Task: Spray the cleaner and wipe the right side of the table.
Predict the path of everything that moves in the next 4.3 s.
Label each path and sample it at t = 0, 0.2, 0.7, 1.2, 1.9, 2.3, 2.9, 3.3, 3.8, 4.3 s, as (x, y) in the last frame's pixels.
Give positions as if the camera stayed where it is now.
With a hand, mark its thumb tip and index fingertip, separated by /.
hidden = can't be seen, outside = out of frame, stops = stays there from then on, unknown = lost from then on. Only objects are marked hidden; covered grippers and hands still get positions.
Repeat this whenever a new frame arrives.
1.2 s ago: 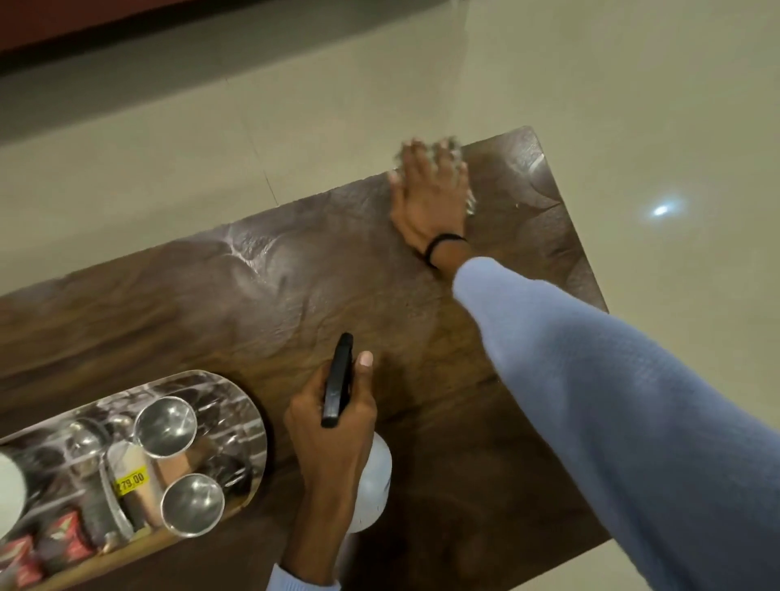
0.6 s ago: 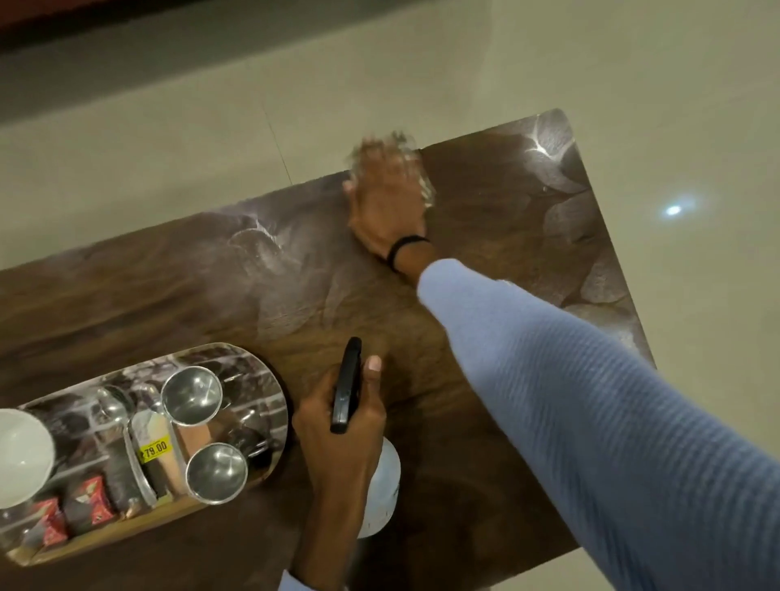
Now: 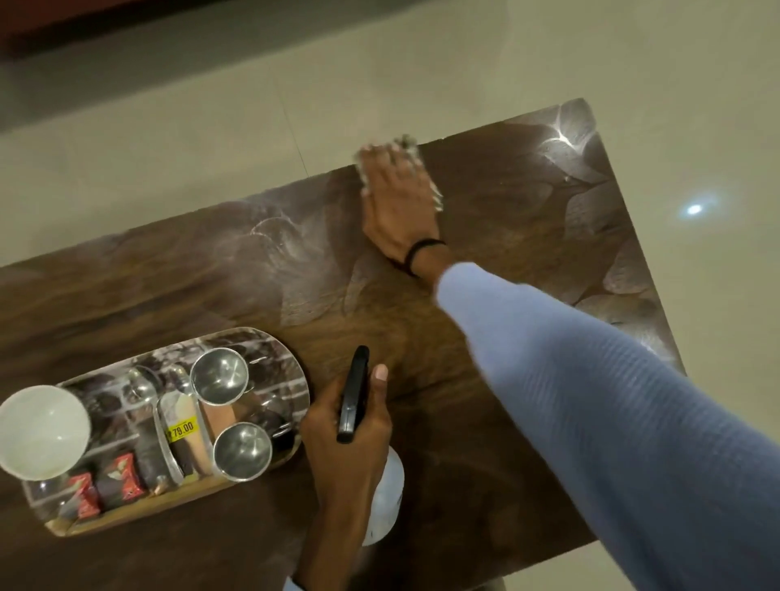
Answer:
white spray bottle with black nozzle: (369, 461) (364, 479) (372, 501) (423, 501) (522, 519) (508, 575) outside outside outside outside
green checkered cloth: (400, 175) (317, 235) (446, 242) (649, 295) (629, 348) (681, 429) (516, 476) (353, 491) (303, 519) (270, 577)
left hand: (381, 368)/(380, 395) (372, 381)/(376, 406) (384, 402)/(382, 421) (437, 402)/(427, 427) (548, 426)/(526, 445) (534, 473)/(510, 478) (374, 582)/outside outside outside outside
right hand: (367, 189)/(366, 150) (298, 273)/(277, 239) (409, 257)/(412, 220) (611, 288)/(630, 264) (588, 343)/(610, 310) (644, 429)/(659, 393) (490, 496)/(482, 454) (323, 510)/(322, 464) (268, 534)/(275, 485) outside/(248, 551)

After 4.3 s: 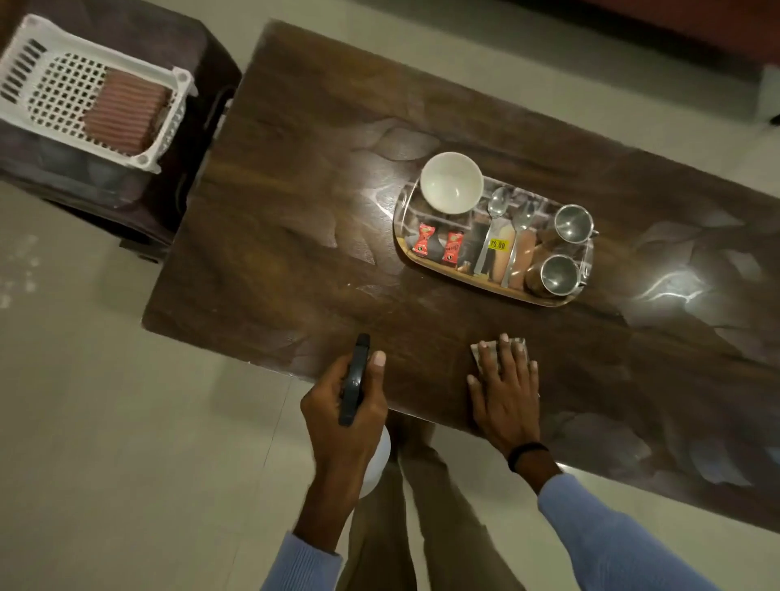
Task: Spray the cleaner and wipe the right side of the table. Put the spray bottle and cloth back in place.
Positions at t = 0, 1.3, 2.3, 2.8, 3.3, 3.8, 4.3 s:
white spray bottle with black nozzle: (364, 433) (391, 397) outside outside outside outside outside
green checkered cloth: (501, 368) (485, 366) (180, 147) (88, 90) (102, 98) (103, 92) (113, 95)
left hand: (379, 357)/(384, 362) (400, 322)/(400, 331) outside outside outside outside outside
right hand: (476, 378)/(487, 346) (498, 375)/(483, 356) (175, 137)/(182, 128) (83, 83)/(97, 58) (102, 89)/(115, 72) (114, 110)/(122, 63) (108, 116)/(109, 77)

